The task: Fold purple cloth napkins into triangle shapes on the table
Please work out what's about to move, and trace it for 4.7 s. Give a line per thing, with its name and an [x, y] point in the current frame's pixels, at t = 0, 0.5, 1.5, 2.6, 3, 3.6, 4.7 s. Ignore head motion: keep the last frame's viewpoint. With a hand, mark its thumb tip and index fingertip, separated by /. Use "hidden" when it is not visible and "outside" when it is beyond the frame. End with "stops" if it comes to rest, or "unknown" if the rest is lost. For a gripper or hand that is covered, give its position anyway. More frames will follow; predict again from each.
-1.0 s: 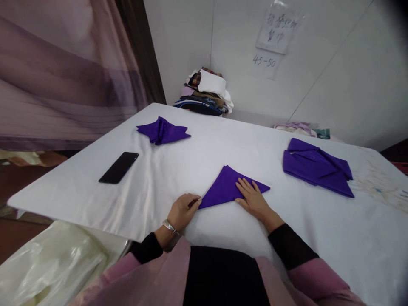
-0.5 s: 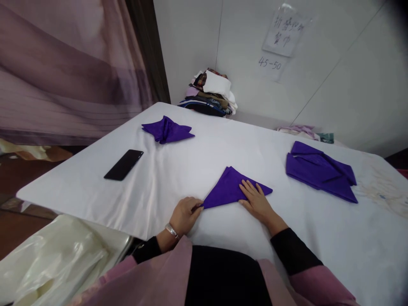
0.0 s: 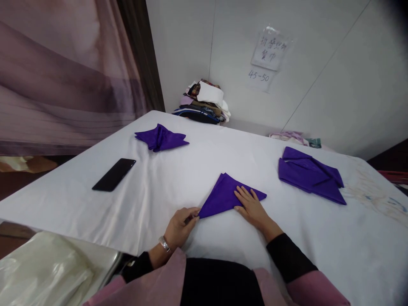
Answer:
left hand: [196, 218]/[200, 210] [193, 221]/[198, 214] [233, 185]/[239, 181] [233, 179]/[233, 180] [231, 179]/[233, 177] [230, 178]/[233, 175] [215, 172]/[218, 171]
right hand: [235, 207]/[233, 191] [235, 205]/[233, 191] [266, 199]/[261, 191] [263, 191]/[261, 193] [262, 190]/[261, 192] [254, 192]/[253, 183] [249, 201]/[249, 186]

